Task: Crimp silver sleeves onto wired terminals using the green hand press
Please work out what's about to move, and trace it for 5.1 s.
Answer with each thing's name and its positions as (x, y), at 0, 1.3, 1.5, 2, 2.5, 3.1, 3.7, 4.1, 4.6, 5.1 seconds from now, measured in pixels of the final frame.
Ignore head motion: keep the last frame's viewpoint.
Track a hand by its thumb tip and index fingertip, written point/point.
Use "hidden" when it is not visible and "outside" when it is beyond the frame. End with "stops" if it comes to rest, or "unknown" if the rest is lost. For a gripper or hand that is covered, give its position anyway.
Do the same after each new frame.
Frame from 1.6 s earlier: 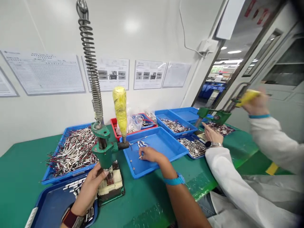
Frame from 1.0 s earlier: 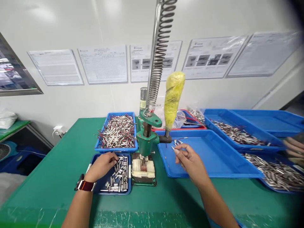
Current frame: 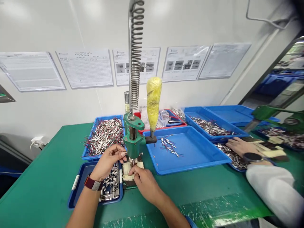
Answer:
yellow-wrapped press lever: (153, 101) (150, 102) (176, 127) (153, 102) stops
wired terminal: hidden hidden hidden hidden hidden (173, 148) (176, 137) (138, 165) (132, 166) (133, 164)
silver sleeve: hidden hidden hidden hidden hidden hidden (124, 153) (124, 155) (128, 158) (131, 160)
left hand: (126, 154)/(125, 153) (134, 165)/(134, 154) (133, 162)/(135, 155) (134, 157)/(134, 153) (83, 188)/(85, 182) (90, 192)/(93, 193) (125, 152)/(124, 152) (125, 153)/(124, 153) (129, 156)/(127, 152) (133, 160)/(131, 156)
right hand: (137, 175)/(129, 176) (157, 68)/(148, 80) (195, 93)/(165, 113) (176, 148)/(174, 147) unknown

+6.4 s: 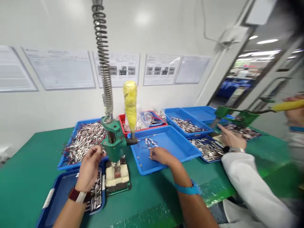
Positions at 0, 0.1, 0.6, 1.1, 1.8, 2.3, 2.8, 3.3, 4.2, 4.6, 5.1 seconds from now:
wired terminal: (102, 151) (76, 145) hidden hidden hidden hidden hidden hidden hidden hidden hidden
wired terminal: hidden (149, 153) (130, 158) (115, 169) (116, 169) (113, 170) (114, 169) (116, 167) hidden hidden hidden
silver sleeve: hidden hidden hidden (106, 157) (114, 165) hidden hidden hidden hidden hidden hidden
silver sleeve: hidden hidden hidden hidden hidden hidden hidden hidden hidden (89, 165) (106, 156)
left hand: (101, 150)/(100, 147) (83, 148)/(79, 142) (85, 181)/(87, 182) (105, 156)/(108, 153) (116, 163)/(115, 158) (116, 169)/(116, 157) (115, 166)/(117, 158) (117, 163)/(119, 154) (76, 179)/(79, 178) (87, 166)/(89, 165) (105, 155)/(105, 155)
right hand: (153, 158)/(152, 157) (150, 155)/(150, 155) (132, 161)/(130, 161) (119, 177)/(111, 178) (116, 186)/(109, 186) (126, 77)/(123, 81) (141, 123)/(135, 120) (151, 151)/(151, 151) (147, 144)/(147, 142) (149, 147)/(146, 146) (141, 162)/(138, 160)

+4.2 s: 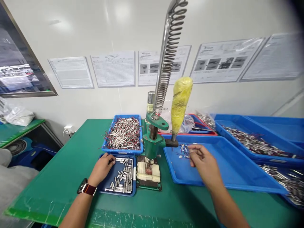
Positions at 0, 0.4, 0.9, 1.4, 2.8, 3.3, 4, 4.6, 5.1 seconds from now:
wired terminal: (189, 150) (187, 150) hidden hidden (150, 166) (149, 165) (152, 163) hidden hidden
wired terminal: hidden hidden hidden hidden hidden hidden hidden (187, 151) (160, 161)
silver sleeve: hidden (128, 153) (143, 150) (143, 152) (150, 161) hidden hidden hidden hidden
left hand: (114, 161)/(116, 161) (128, 153)/(127, 153) (142, 148)/(141, 148) (143, 149)/(142, 149) (151, 158)/(150, 153) (152, 163)/(151, 151) (152, 160)/(153, 156) (117, 158)/(119, 157) (135, 155)/(136, 152)
right hand: (188, 150)/(187, 148) (188, 154)/(184, 151) (175, 167)/(172, 164) (185, 161)/(184, 158) (150, 179)/(143, 177) (193, 75)/(180, 81) unknown

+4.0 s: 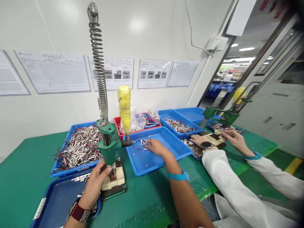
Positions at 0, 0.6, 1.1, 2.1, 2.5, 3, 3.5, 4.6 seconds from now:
yellow-wrapped press lever: (125, 108) (125, 108) (125, 108) (125, 108) (125, 108) (134, 127) (125, 110) (125, 110)
wired terminal: hidden (142, 147) (119, 166) (111, 173) (108, 175) (110, 176) (113, 171) hidden
silver sleeve: hidden hidden (93, 164) (109, 169) hidden hidden hidden hidden
left hand: (111, 168)/(113, 163) (72, 182)/(76, 179) (92, 170)/(94, 165) (111, 166)/(110, 161) (110, 170)/(108, 164) (110, 171)/(112, 161) (111, 165)/(112, 160) (68, 188)/(71, 185)

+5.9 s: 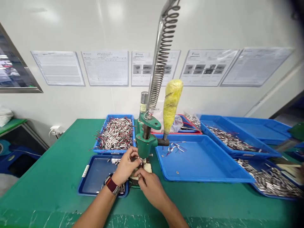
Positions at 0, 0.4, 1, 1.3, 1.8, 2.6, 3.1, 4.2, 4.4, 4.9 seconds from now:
yellow-wrapped press lever: (171, 104) (171, 104) (171, 104) (171, 104) (171, 104) (171, 104) (171, 104) (204, 145) (195, 120) (170, 103)
wired terminal: hidden hidden hidden hidden hidden (142, 164) (140, 164) (140, 167) (140, 165) (134, 147)
silver sleeve: hidden hidden hidden hidden hidden (135, 150) (138, 156) hidden hidden hidden
left hand: (143, 158)/(141, 153) (142, 162)/(141, 153) (142, 161)/(144, 154) (143, 158)/(144, 153) (105, 152)/(105, 152) (135, 150)/(134, 149) (139, 155)/(137, 150) (143, 163)/(143, 155) (142, 161)/(143, 154) (134, 143)/(133, 139)
right hand: (141, 178)/(134, 178) (181, 110)/(178, 105) (173, 129)/(168, 126) (178, 146)/(175, 145) unknown

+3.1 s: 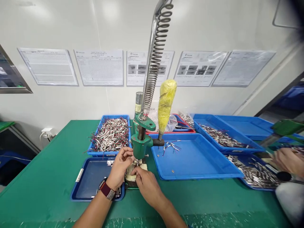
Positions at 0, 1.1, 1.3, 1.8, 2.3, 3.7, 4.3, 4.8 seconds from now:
yellow-wrapped press lever: (166, 104) (198, 146) (188, 121) (164, 105) stops
wired terminal: (136, 165) (136, 169) (136, 167) (130, 149) hidden hidden hidden hidden
wired terminal: hidden hidden hidden hidden (169, 150) (136, 164) (138, 165) (138, 168)
silver sleeve: hidden hidden hidden hidden hidden (131, 155) (137, 161) hidden
left hand: (135, 157)/(133, 151) (139, 165)/(139, 157) (138, 163)/(139, 156) (130, 145)/(128, 140) (111, 164)/(111, 161) (132, 154)/(130, 153) (140, 159)/(139, 153) (139, 163)/(139, 153)
right hand: (139, 177)/(131, 177) (198, 92)/(181, 114) (192, 118)/(174, 112) (181, 146)/(176, 141) (174, 152)/(175, 153) (140, 170)/(133, 169) (138, 180)/(131, 176) (176, 85)/(168, 88)

